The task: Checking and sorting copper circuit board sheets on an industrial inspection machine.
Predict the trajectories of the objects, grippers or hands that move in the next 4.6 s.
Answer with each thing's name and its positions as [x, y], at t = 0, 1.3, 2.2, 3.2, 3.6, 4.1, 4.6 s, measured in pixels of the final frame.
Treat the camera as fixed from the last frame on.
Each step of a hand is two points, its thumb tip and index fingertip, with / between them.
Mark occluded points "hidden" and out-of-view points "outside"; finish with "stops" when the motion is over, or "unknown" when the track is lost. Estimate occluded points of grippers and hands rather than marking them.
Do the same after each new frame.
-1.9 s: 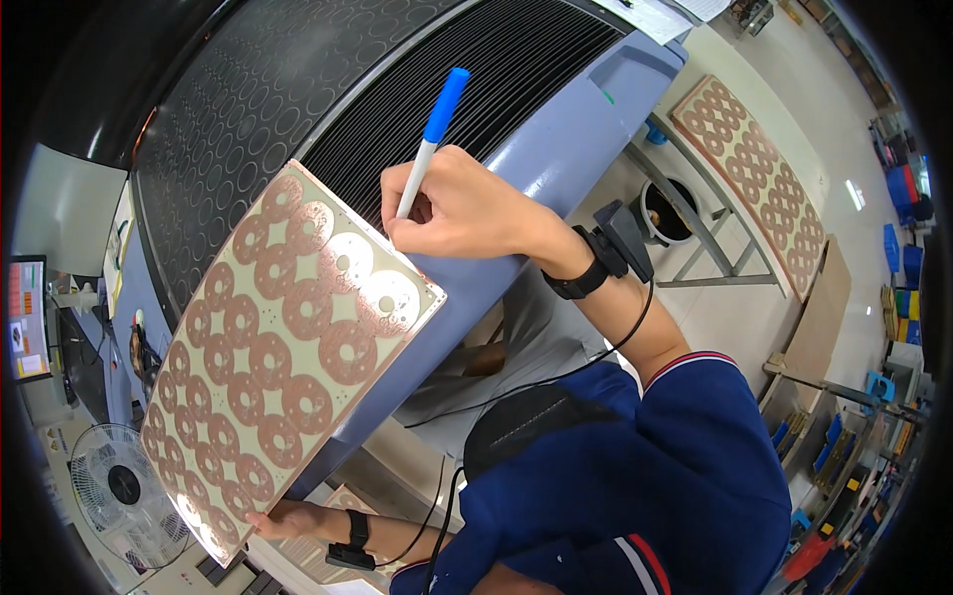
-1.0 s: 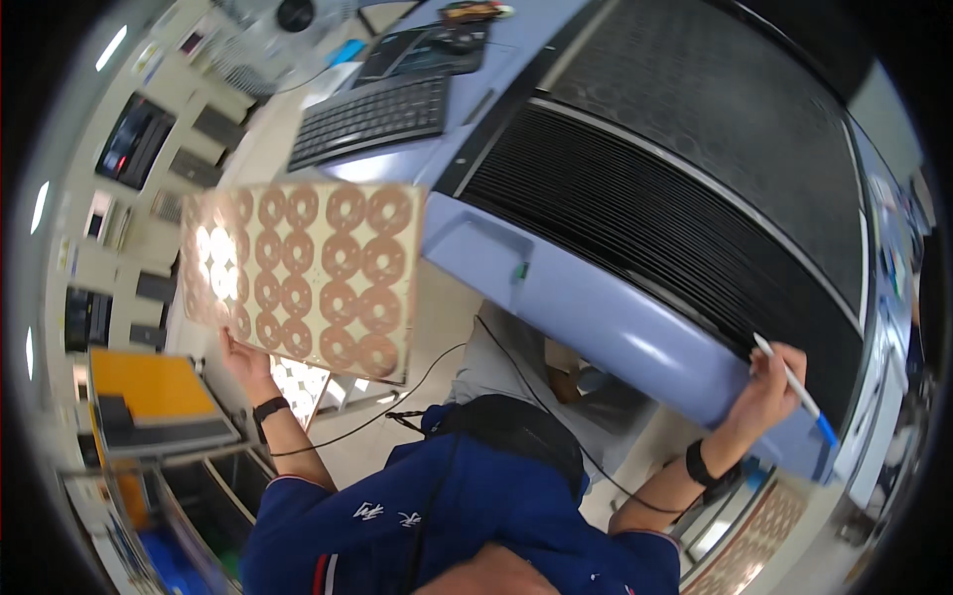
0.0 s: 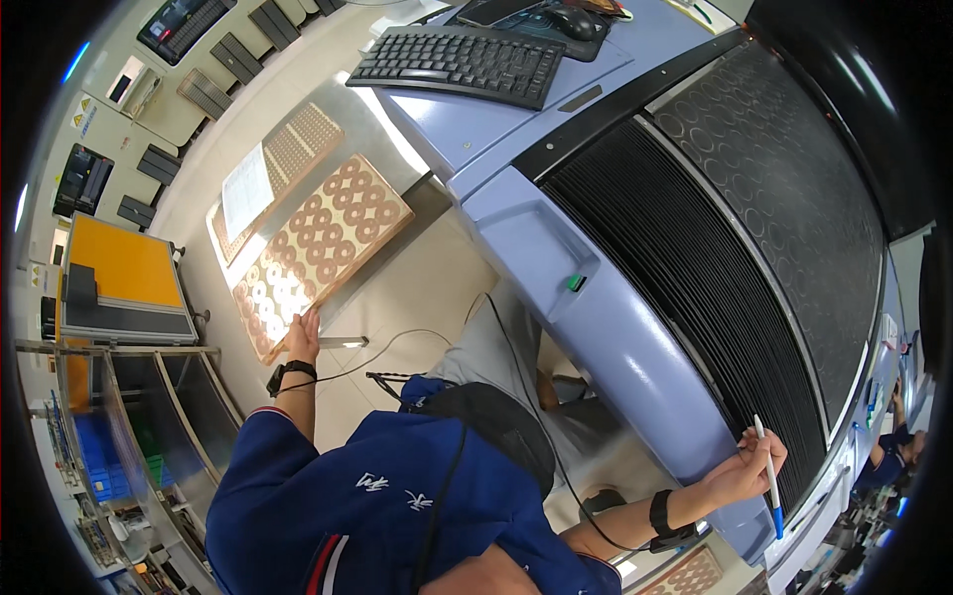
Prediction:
white pen with blue cap: [770, 475] [592, 592] outside outside [738, 553] [732, 517] [773, 343]
copper circuit board sheet with rings: [317, 253] [380, 222] stops
copper circuit board sheet with rings: [682, 576] [638, 594] hidden [870, 449] [895, 437] [898, 412] [849, 292]
left hand: [292, 314]/[301, 312] [327, 256]/[324, 235] [416, 142]/[429, 107] [439, 164]/[452, 131] [439, 160]/[455, 135] [430, 158]/[449, 132] [431, 160]/[449, 127]
right hand: [769, 439]/[764, 435] [591, 584]/outside unknown

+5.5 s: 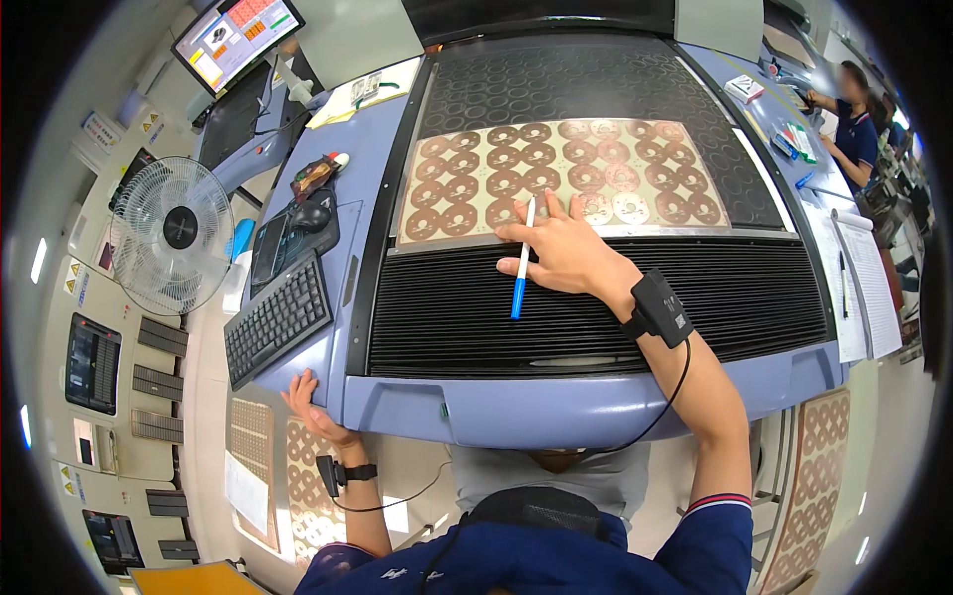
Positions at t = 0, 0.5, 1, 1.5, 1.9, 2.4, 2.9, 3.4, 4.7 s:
white pen with blue cap: [524, 257] [520, 264] [507, 218] [499, 286] [513, 288] [535, 273] [547, 218] [536, 233] [543, 235]
copper circuit board sheet with rings: [561, 178] [559, 179] [512, 38] stops
left hand: [315, 410]/[316, 380] [271, 359]/[264, 347] [477, 250]/[478, 239] [482, 286]/[480, 274] [491, 297]/[490, 280] [512, 322]/[507, 315] [506, 280]/[508, 267] [508, 299]/[510, 288] [511, 310]/[509, 300]
right hand: [502, 268]/[506, 231] [502, 272]/[504, 236] [489, 191]/[488, 184] [472, 257]/[468, 246] [483, 257]/[476, 248] [484, 242]/[468, 258] [495, 199]/[471, 226] [480, 216]/[459, 243] [478, 226]/[455, 241]

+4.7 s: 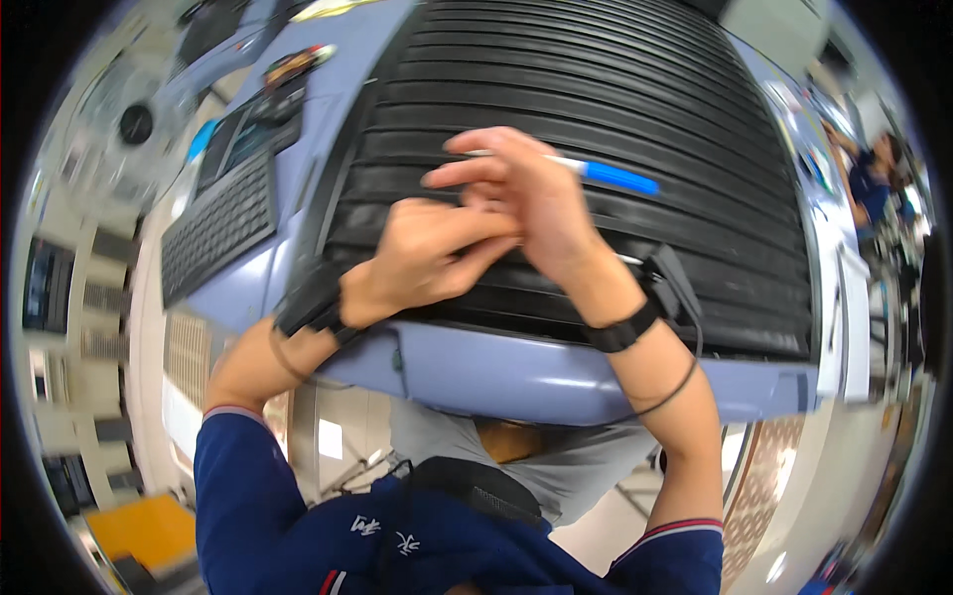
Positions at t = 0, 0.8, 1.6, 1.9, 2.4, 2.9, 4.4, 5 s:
white pen with blue cap: [569, 165] [601, 150] [584, 168] [582, 157] [569, 172] [594, 152] [822, 76] [640, 189]
copper circuit board sheet with rings: outside outside outside outside outside outside [644, 32] [561, 98]
left hand: [505, 246]/[507, 233] [549, 205]/[529, 204] [528, 227]/[524, 221] [520, 219]/[524, 207] [514, 231]/[518, 219] [508, 207]/[506, 183] [496, 97]/[450, 36] [478, 149]/[448, 120]
right hand: [493, 134]/[455, 147] [576, 116]/[543, 119] [542, 133]/[506, 138] [530, 125]/[496, 131] [519, 142]/[493, 146] [550, 116]/[519, 122] [774, 46]/[759, 31] [623, 152]/[634, 128]

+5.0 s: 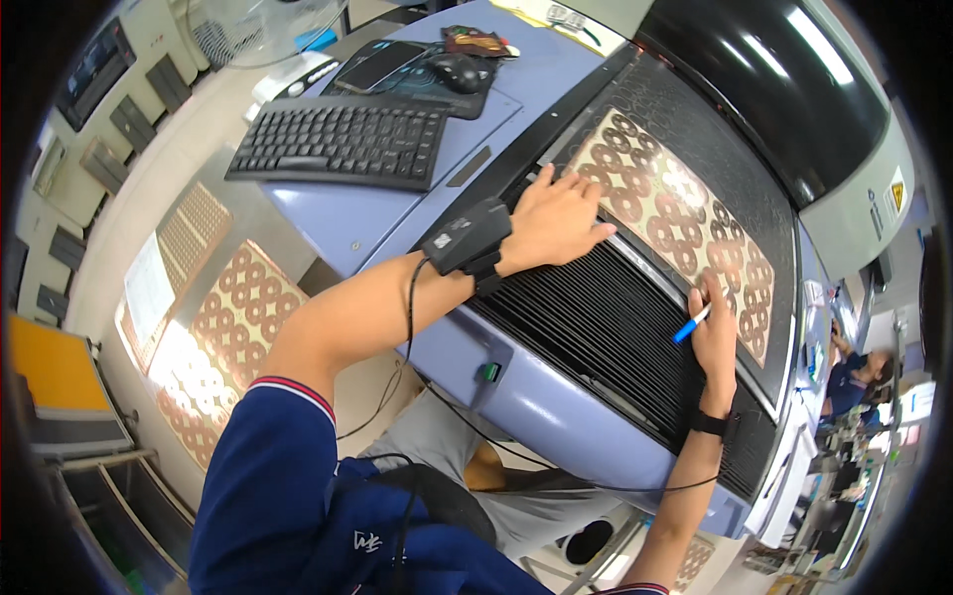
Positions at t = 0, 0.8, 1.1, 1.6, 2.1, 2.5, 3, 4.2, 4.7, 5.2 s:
white pen with blue cap: [695, 320] [667, 327] [657, 315] [667, 279] [703, 297] [701, 297] [702, 296] [709, 302] [694, 310] [684, 309]
copper circuit board sheet with rings: [677, 223] [705, 254] [700, 251] [726, 238] stops
left hand: [609, 229]/[592, 188] [546, 211]/[534, 175] [309, 165]/[288, 146] [618, 251]/[622, 230] [628, 325]/[641, 313] [625, 324]/[636, 317] [615, 313]/[626, 306] [620, 268]/[615, 267] [613, 323]/[614, 321] [617, 311]/[611, 307]
right hand: [700, 288]/[712, 273] [659, 318]/[678, 303] [650, 307]/[667, 297] [654, 242]/[652, 212] [689, 255]/[654, 246] [685, 255]/[642, 247] [687, 256]/[644, 244] [698, 256]/[673, 244] [678, 265]/[657, 253] [664, 270]/[649, 258]

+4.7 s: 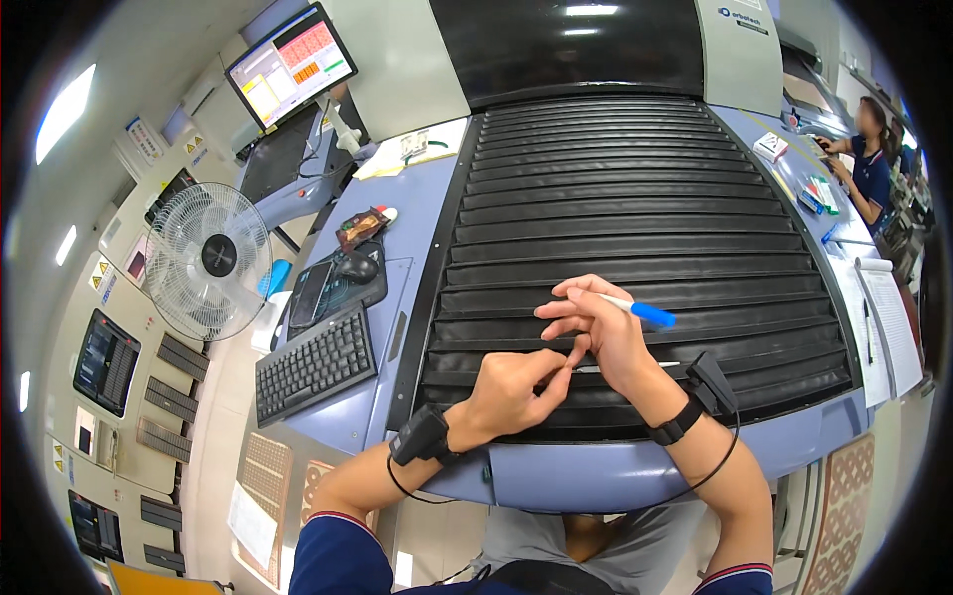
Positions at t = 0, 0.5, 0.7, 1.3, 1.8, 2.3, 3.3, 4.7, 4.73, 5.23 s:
white pen with blue cap: [625, 305] [617, 311] [618, 325] [636, 299] [628, 302] [621, 305] [606, 307] [658, 305] [649, 341] [766, 379]
copper circuit board sheet with rings: [599, 225] [599, 225] [599, 225] [599, 225] [599, 225] [599, 225] [599, 225] [524, 229] [478, 266] [492, 378]
left hand: [565, 371]/[565, 369] [563, 358]/[558, 358] [570, 367]/[561, 365] [565, 354]/[561, 364] [567, 360]/[559, 359] [571, 380]/[572, 372] [564, 392]/[563, 386] [524, 314]/[463, 274] [514, 334]/[462, 292] [362, 445]/[356, 423]
right hand: [575, 286]/[558, 290] [569, 300]/[554, 300] [562, 308]/[552, 308] [585, 285]/[564, 288] [576, 289]/[553, 291] [571, 293]/[553, 293] [555, 299]/[540, 303] [623, 279]/[633, 245] [625, 308]/[637, 263] [716, 373]/[705, 371]

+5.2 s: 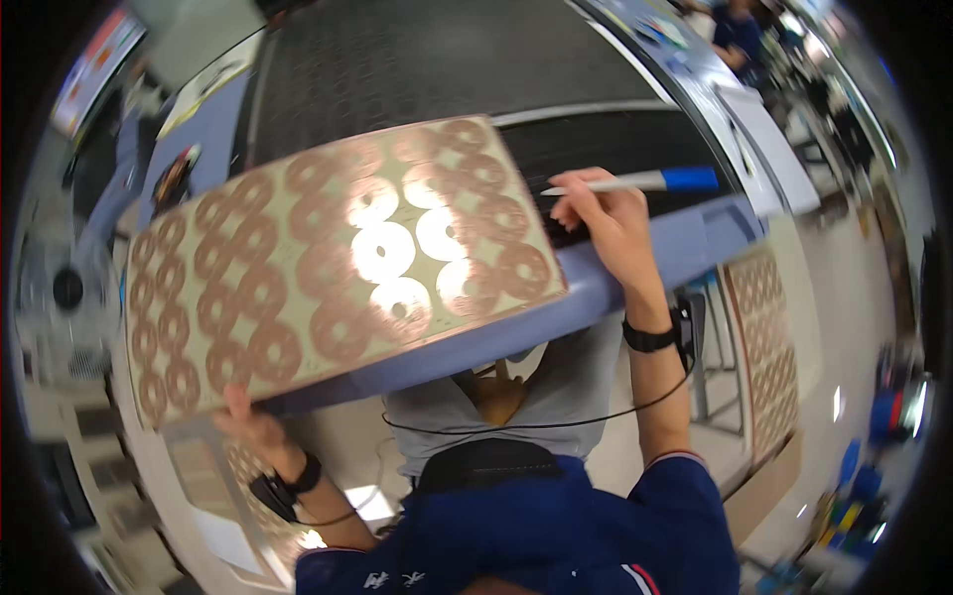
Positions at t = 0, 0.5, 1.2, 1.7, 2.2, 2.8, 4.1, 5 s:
white pen with blue cap: [630, 181] [617, 189] [621, 187] [660, 204] [680, 250] [689, 250] [740, 401] [870, 386]
copper circuit board sheet with rings: [331, 260] [350, 244] [358, 244] [317, 269] [248, 518] [275, 518] [257, 455] [257, 455]
copper circuit board sheet with rings: [765, 350] [765, 350] [765, 350] [765, 350] [765, 350] [765, 350] [765, 350] [875, 182]
left hand: [237, 387]/[224, 368] [205, 374]/[187, 348] [203, 372]/[183, 342] [198, 417]/[192, 388] [318, 574]/[315, 566] [340, 526]/[341, 531] [314, 487]/[297, 478] [292, 421]/[269, 418]
right hand: [566, 182]/[553, 184] [562, 212]/[560, 209] [566, 221]/[567, 222] [598, 200]/[595, 204] [628, 232]/[625, 233] [641, 227]/[636, 230] [749, 409]/[760, 392] [882, 320]/[878, 308]

